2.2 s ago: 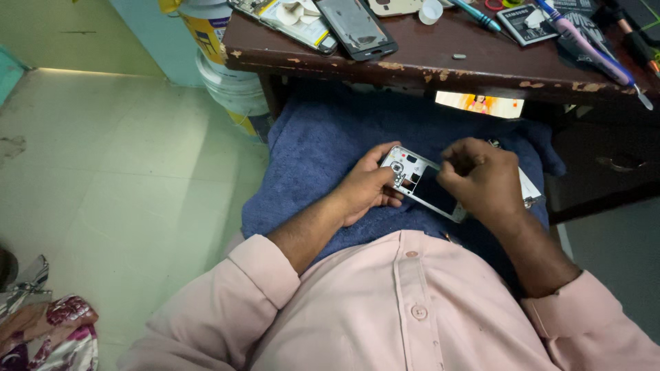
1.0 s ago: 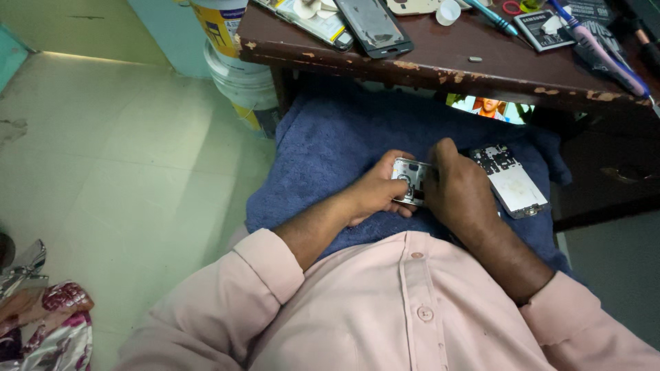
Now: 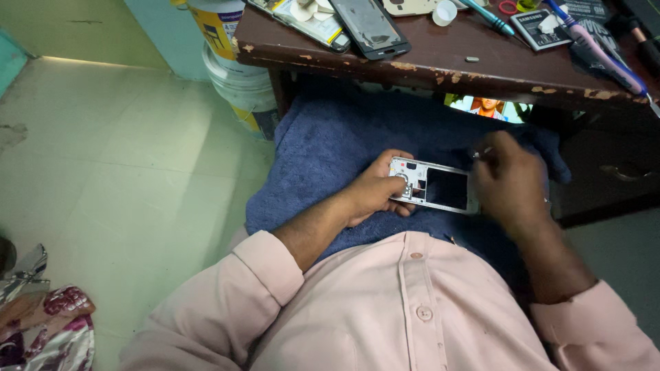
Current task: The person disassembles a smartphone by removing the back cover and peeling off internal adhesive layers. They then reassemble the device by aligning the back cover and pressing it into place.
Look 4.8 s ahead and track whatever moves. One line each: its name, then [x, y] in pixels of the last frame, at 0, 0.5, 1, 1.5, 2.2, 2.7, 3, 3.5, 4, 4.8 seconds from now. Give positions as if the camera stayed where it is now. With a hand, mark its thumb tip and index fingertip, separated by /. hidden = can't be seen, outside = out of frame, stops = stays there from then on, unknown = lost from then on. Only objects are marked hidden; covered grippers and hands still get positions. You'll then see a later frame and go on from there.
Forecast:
white phone housing frame: [431, 187] [430, 183] [409, 185] [417, 186] [418, 189] [418, 191] [419, 191] [414, 198] [415, 195] [419, 201]
black and white phone chassis panel: [506, 170] [502, 164] [455, 176] [437, 183] [437, 188] [437, 190] [436, 191] [430, 197] [432, 194] [454, 178]
left hand: [402, 188]/[412, 158] [393, 147]/[409, 157] [384, 139]/[415, 158] [387, 138]/[417, 161] [400, 153]/[414, 161] [406, 165]/[415, 162] [406, 162]/[415, 164] [404, 167]/[414, 178] [401, 157]/[412, 173] [402, 165]/[414, 178]
right hand: [478, 163]/[481, 151] [494, 188]/[519, 153] [458, 211]/[453, 165] [441, 216]/[427, 173] [433, 221]/[419, 175] [434, 213]/[422, 176] [433, 212]/[422, 172] [430, 219]/[419, 170] [435, 226]/[420, 170] [444, 210]/[465, 151]

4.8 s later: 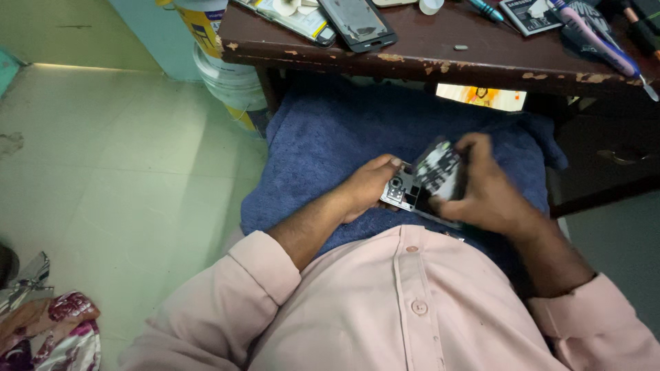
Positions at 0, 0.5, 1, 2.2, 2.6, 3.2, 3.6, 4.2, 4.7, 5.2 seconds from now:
white phone housing frame: [415, 196] [421, 194] [405, 184] [415, 187] [418, 187] [415, 186] [416, 186] [416, 187] [416, 187] [428, 194]
black and white phone chassis panel: [441, 171] [454, 176] [433, 203] [439, 194] [449, 192] [423, 189] [422, 187] [422, 189] [422, 188] [429, 194]
left hand: [396, 160]/[409, 173] [394, 150]/[407, 170] [396, 158]/[409, 166] [393, 155]/[409, 165] [393, 154]/[409, 165] [390, 150]/[407, 167] [392, 151]/[408, 166] [397, 160]/[410, 169] [407, 178]/[410, 175] [407, 180]/[411, 171]
right hand: [440, 204]/[459, 144] [457, 205]/[452, 153] [443, 236]/[424, 172] [451, 214]/[416, 176] [446, 213]/[429, 156] [427, 221]/[421, 172] [426, 217]/[419, 168] [426, 217]/[413, 172] [423, 212]/[412, 170] [429, 176]/[421, 178]

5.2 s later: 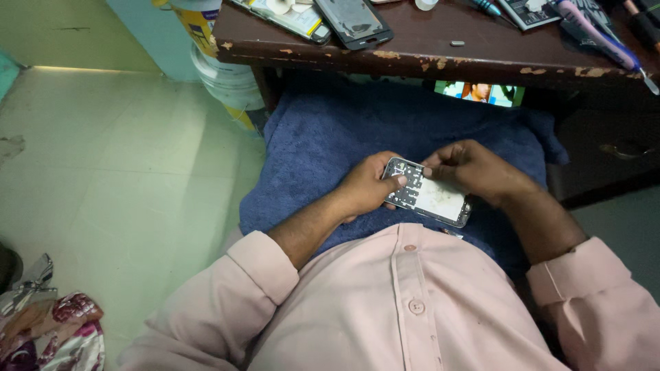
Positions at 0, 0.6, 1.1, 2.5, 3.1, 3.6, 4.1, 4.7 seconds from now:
white phone housing frame: [427, 192] [426, 196] [420, 160] [411, 171] [407, 179] [413, 180] [417, 187] [428, 173]
black and white phone chassis panel: [428, 192] [427, 196] [420, 160] [411, 171] [407, 180] [413, 181] [417, 195] [428, 174]
left hand: [405, 177]/[409, 168] [407, 179]/[409, 171] [402, 158]/[406, 154] [401, 159]/[397, 140] [398, 152]/[404, 145] [403, 148]/[413, 143] [410, 167]/[415, 161] [416, 153]/[420, 139]
right hand: [428, 173]/[420, 176] [422, 178]/[415, 183] [430, 142]/[423, 148] [423, 156]/[431, 142] [420, 152]/[411, 143] [425, 150]/[420, 146] [428, 174]/[424, 163] [452, 142]/[449, 131]

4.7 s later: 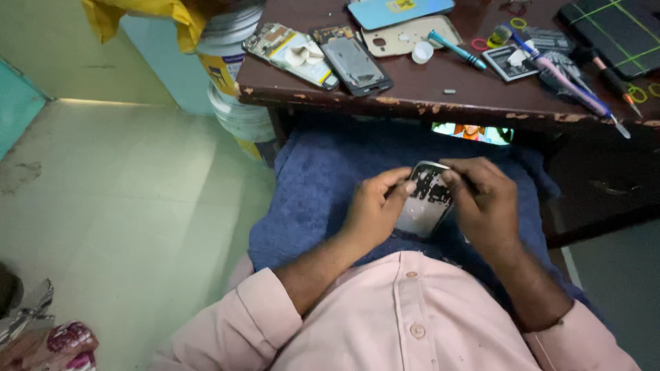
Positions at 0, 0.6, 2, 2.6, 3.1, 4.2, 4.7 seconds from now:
white phone housing frame: [425, 199] [496, 163] [516, 171] [508, 186] [508, 183] [496, 159] [490, 150]
black and white phone chassis panel: [425, 200] [492, 165] [516, 172] [496, 191] [495, 189] [496, 159] [490, 152]
left hand: [414, 181]/[417, 168] [480, 156]/[484, 134] [459, 145]/[457, 132] [485, 171]/[491, 157] [488, 169]/[488, 156] [455, 136]/[477, 148] [486, 148]/[421, 79]
right hand: [446, 171]/[443, 162] [527, 157]/[536, 142] [560, 152]/[564, 140] [502, 177]/[509, 158] [506, 170]/[523, 146] [544, 186]/[536, 118] [515, 172]/[523, 141]

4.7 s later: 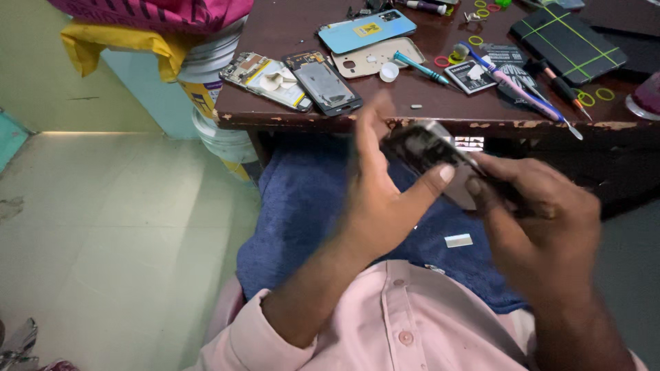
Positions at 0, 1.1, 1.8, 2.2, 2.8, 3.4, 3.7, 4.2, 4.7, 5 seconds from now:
white phone housing frame: [449, 165] [464, 158] [457, 191] [459, 188] [483, 173] [470, 190] [469, 195] [453, 208] [432, 188] [429, 188]
black and white phone chassis panel: [449, 167] [464, 159] [455, 200] [456, 198] [483, 173] [468, 196] [467, 202] [453, 216] [432, 189] [429, 189]
left hand: [444, 163]/[383, 105] [413, 145]/[391, 95] [456, 187]/[460, 173] [437, 184]/[456, 166] [452, 178]/[448, 157] [457, 193]/[460, 169] [458, 197]/[466, 176] [456, 197]/[452, 176] [452, 193]/[440, 174] [449, 181]/[425, 168]
right hand: [473, 183]/[477, 155] [510, 176]/[504, 166] [472, 195]/[475, 171] [473, 185]/[477, 165] [516, 164]/[540, 148] [486, 187]/[495, 162] [486, 194]/[498, 177] [474, 201]/[477, 173] [462, 201]/[453, 172] [458, 193]/[458, 174]

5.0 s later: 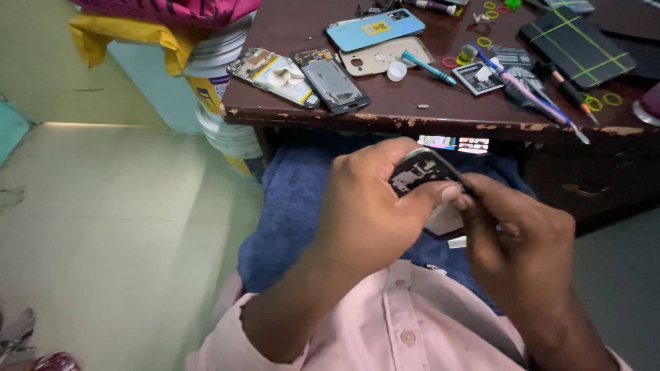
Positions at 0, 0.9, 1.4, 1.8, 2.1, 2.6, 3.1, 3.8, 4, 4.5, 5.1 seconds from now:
white phone housing frame: [435, 191] [433, 163] [424, 159] [448, 190] [455, 214] [466, 215] [435, 219] [443, 205] [437, 223] [455, 207] [459, 207]
black and white phone chassis panel: [435, 192] [433, 163] [424, 159] [448, 190] [455, 214] [466, 215] [435, 219] [443, 205] [437, 225] [454, 215] [458, 213]
left hand: [457, 185]/[432, 171] [432, 153]/[422, 132] [431, 149]/[413, 119] [451, 184]/[443, 143] [480, 181]/[468, 158] [490, 183]/[469, 169] [449, 165]/[446, 162] [450, 172]/[456, 149] [452, 210]/[455, 193] [453, 194]/[459, 189] [451, 195]/[459, 182]
right hand: [465, 196]/[464, 177] [470, 214]/[454, 155] [451, 204]/[434, 168] [473, 185]/[461, 161] [481, 194]/[483, 176] [482, 196]/[498, 191] [458, 213]/[465, 162] [466, 200]/[489, 147] [469, 197]/[473, 162] [470, 202]/[469, 183] [470, 200]/[477, 186]

